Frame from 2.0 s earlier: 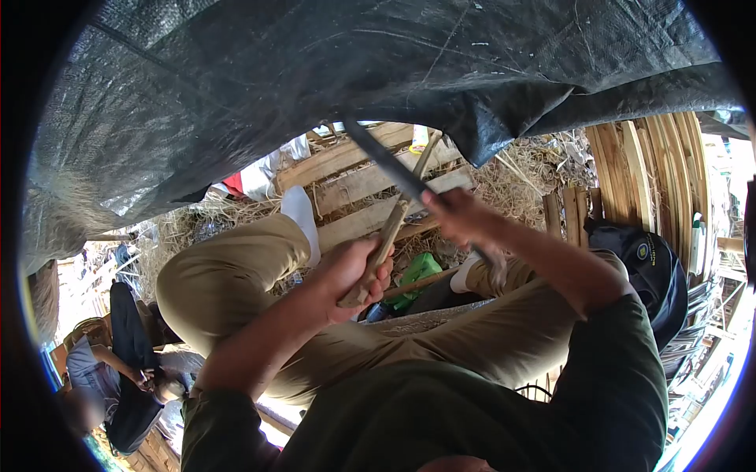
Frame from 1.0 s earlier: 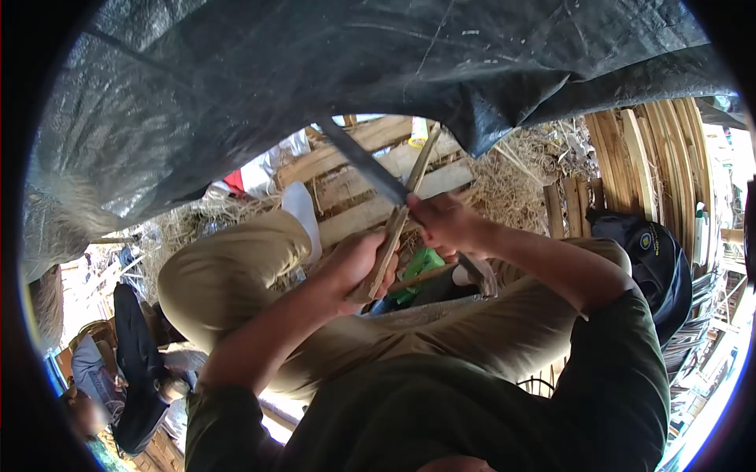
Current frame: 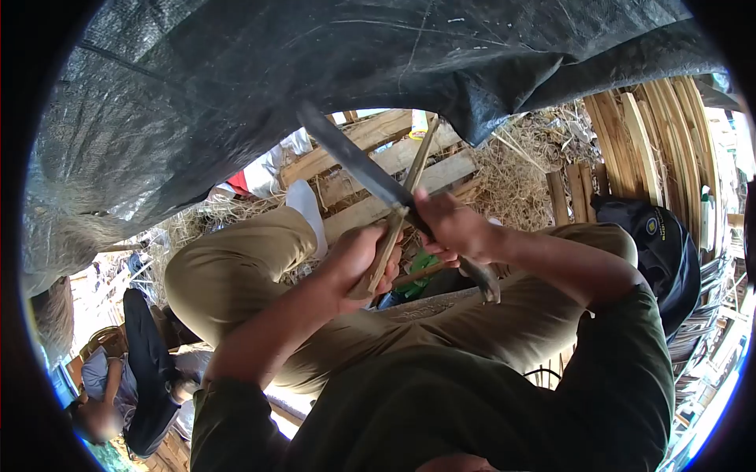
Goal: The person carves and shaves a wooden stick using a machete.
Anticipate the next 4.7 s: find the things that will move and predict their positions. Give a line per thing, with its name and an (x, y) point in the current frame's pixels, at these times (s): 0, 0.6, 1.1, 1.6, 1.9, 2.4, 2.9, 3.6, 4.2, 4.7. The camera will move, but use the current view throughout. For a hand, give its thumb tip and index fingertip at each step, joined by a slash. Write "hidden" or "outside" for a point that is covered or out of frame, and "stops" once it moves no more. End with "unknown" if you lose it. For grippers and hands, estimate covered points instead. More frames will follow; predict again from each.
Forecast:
machete: (396, 197) (400, 205) (402, 218) (401, 224) (406, 232) (423, 249) (468, 177) (416, 188) (418, 168) (417, 162)
flat wooden stick: (400, 209) (407, 218) (408, 222) (411, 214) (415, 213) (415, 205) (414, 204) (408, 206) (403, 197) (399, 192)
left hand: (393, 224)/(401, 236) (399, 227)/(405, 245) (400, 230)/(407, 250) (401, 227)/(407, 244) (409, 220)/(413, 237) (406, 222)/(406, 234) (396, 217)/(402, 232) (394, 221)/(399, 242) (387, 216)/(396, 236) (383, 211)/(396, 229)
right hand: (409, 194)/(433, 238) (410, 206)/(442, 245) (413, 214)/(441, 255) (416, 223)/(439, 264) (421, 228)/(451, 270) (455, 258)/(484, 298) (475, 217)/(490, 203) (434, 197)/(444, 198) (431, 178)/(445, 190) (426, 170)/(445, 193)

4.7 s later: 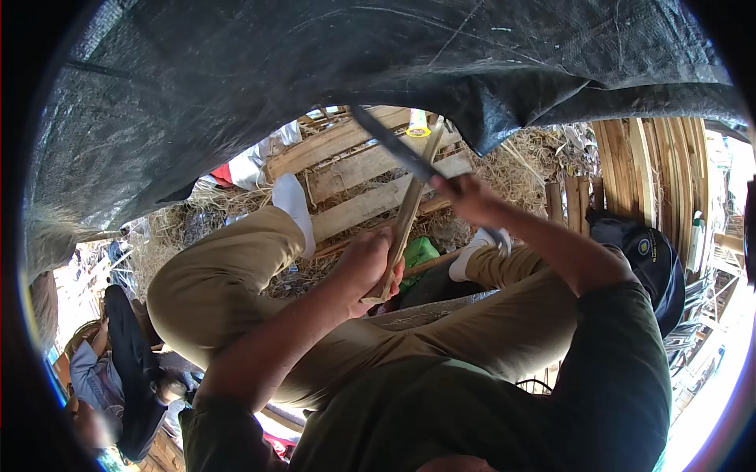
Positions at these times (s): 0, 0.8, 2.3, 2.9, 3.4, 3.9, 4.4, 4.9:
machete: (423, 170) (418, 174) (414, 185) (435, 166) (422, 179) (416, 198) (430, 181) (413, 197)
flat wooden stick: (409, 209) (406, 217) (404, 217) (407, 217) (405, 218) (401, 223) (405, 221) (407, 228)
left hand: (391, 229)/(403, 248) (395, 236)/(404, 252) (397, 234)/(402, 247) (399, 239)/(403, 245) (396, 242)/(401, 249) (387, 237)/(395, 254) (383, 236)/(397, 254) (396, 244)/(403, 260)
right hand: (434, 180)/(450, 204) (433, 181)/(441, 195) (430, 197)/(441, 213) (444, 175)/(454, 194) (436, 187)/(444, 205) (432, 206)/(442, 223) (441, 192)/(450, 212) (431, 203)/(442, 226)

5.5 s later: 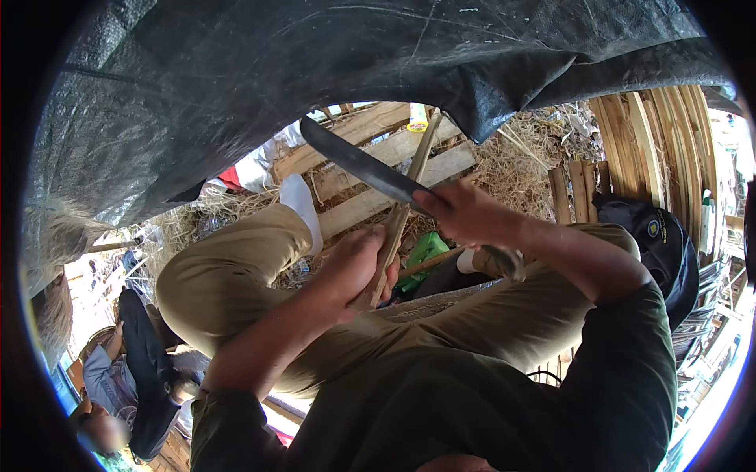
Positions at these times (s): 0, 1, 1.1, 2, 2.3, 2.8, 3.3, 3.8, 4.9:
machete: (403, 189) (406, 202) (406, 204) (414, 230) (436, 234) (469, 184) (417, 186) (425, 165) (408, 176)
flat wooden stick: (399, 212) (407, 223) (407, 224) (414, 220) (424, 189) (414, 204) (408, 211) (406, 199) (396, 204)
left hand: (384, 226)/(395, 244) (401, 232)/(409, 247) (401, 230)/(409, 247) (405, 226)/(414, 244) (399, 219)/(406, 234) (400, 220)/(407, 232) (396, 223)/(401, 243) (388, 226)/(398, 246) (374, 226)/(390, 254)
right hand: (421, 197)/(438, 210) (414, 217)/(432, 240) (414, 220)/(431, 243) (428, 248)/(431, 278) (473, 274)/(480, 287) (479, 220)/(495, 202) (440, 190)/(450, 192) (433, 176)/(449, 189) (420, 178)/(443, 206)

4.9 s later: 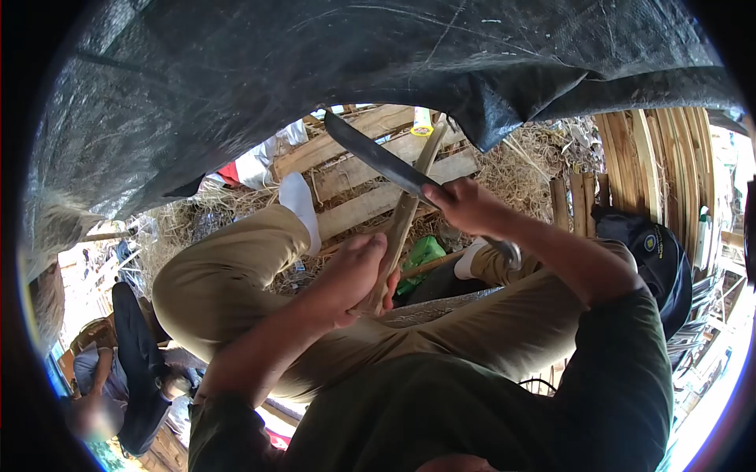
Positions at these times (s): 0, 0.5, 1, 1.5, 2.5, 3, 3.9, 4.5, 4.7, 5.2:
machete: (415, 183) (433, 168) (419, 189) (425, 179) (420, 191) (414, 209) (412, 234) (423, 212) (413, 216) (410, 225)
flat wooden stick: (405, 212) (407, 208) (410, 217) (409, 219) (410, 223) (414, 230) (426, 222) (411, 229) (407, 241) (415, 227)
left hand: (382, 233)/(397, 262) (385, 232)/(397, 256) (390, 238)/(400, 261) (390, 233)/(402, 258) (387, 233)/(404, 260) (403, 241)/(414, 261) (412, 247)/(421, 264) (405, 234)/(412, 249) (405, 234)/(413, 252) (409, 233)/(414, 255)
right hand: (428, 185)/(448, 215) (439, 172)/(454, 197) (433, 191)/(449, 218) (436, 184)/(450, 210) (441, 212)/(438, 201) (416, 219)/(438, 245) (428, 250)/(451, 284) (418, 254)/(440, 247) (415, 254)/(432, 247) (420, 232)/(456, 266)

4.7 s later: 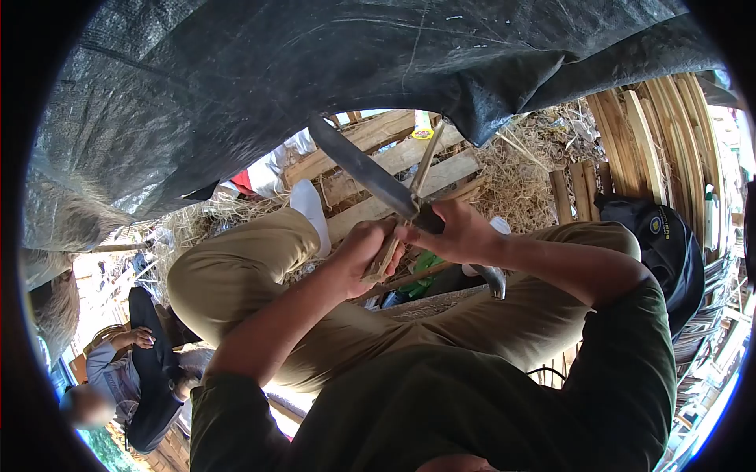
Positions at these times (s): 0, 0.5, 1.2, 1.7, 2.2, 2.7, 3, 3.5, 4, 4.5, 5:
machete: (404, 202) (399, 206) (399, 200) (395, 213) (403, 213) (420, 209) (472, 178) (517, 185) (518, 194) (526, 193) (501, 167)
flat wooden stick: (400, 227) (406, 211) (407, 214) (408, 211) (413, 200) (399, 224) (419, 192) (412, 199) (409, 198) (416, 203) (415, 205)
left hand: (398, 220)/(407, 236) (400, 216)/(406, 237) (400, 216)/(408, 234) (401, 222)/(405, 243) (403, 214)/(408, 230) (401, 210)/(403, 224) (400, 203)/(406, 218) (392, 211)/(396, 228) (390, 210)/(400, 226) (397, 218)/(402, 232) (399, 217)/(409, 231)
right hand: (407, 235)/(425, 232) (407, 212)/(445, 244) (404, 211)/(414, 234) (410, 214)/(443, 248) (413, 217)/(438, 253) (449, 237)/(467, 254) (483, 205)/(499, 196) (531, 210)/(542, 185) (524, 215)/(541, 192) (542, 197)/(552, 190) (521, 172)/(525, 172)

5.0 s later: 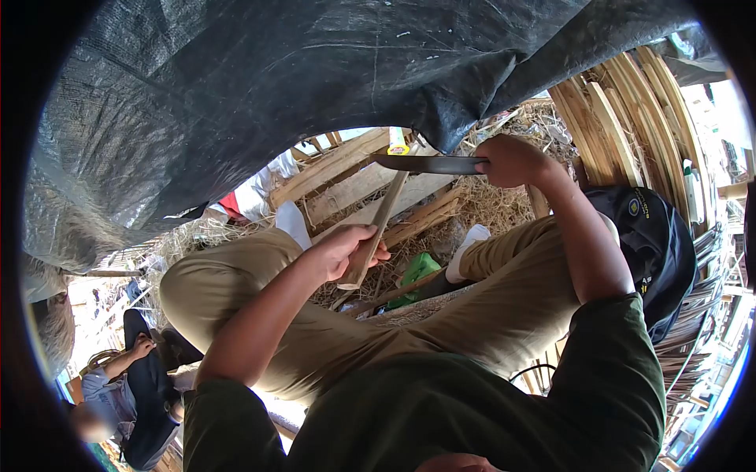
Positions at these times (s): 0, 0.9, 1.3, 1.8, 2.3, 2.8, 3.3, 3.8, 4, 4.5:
machete: (463, 165) (402, 168) (393, 170) (368, 190) (388, 165) (371, 179) (380, 173) (366, 187) (382, 169) (371, 181)
flat wooden stick: (386, 210) (376, 215) (371, 209) (362, 211) (359, 206) stops
left hand: (372, 222)/(383, 234) (370, 228)/(378, 246) (361, 222)/(370, 243) (358, 221)/(367, 234) (354, 215)/(362, 226) (358, 218)/(362, 225) (358, 218)/(365, 227) (356, 215)/(364, 225) (357, 214)/(368, 225) (350, 208)/(365, 225)
right hand: (483, 167)/(487, 168) (411, 174)/(433, 186) (395, 180)/(418, 197) (379, 197)/(399, 207) (395, 166)/(419, 189) (379, 186)/(402, 197) (390, 174)/(416, 193) (381, 188)/(401, 209) (393, 172)/(417, 193) (383, 188)/(409, 210)

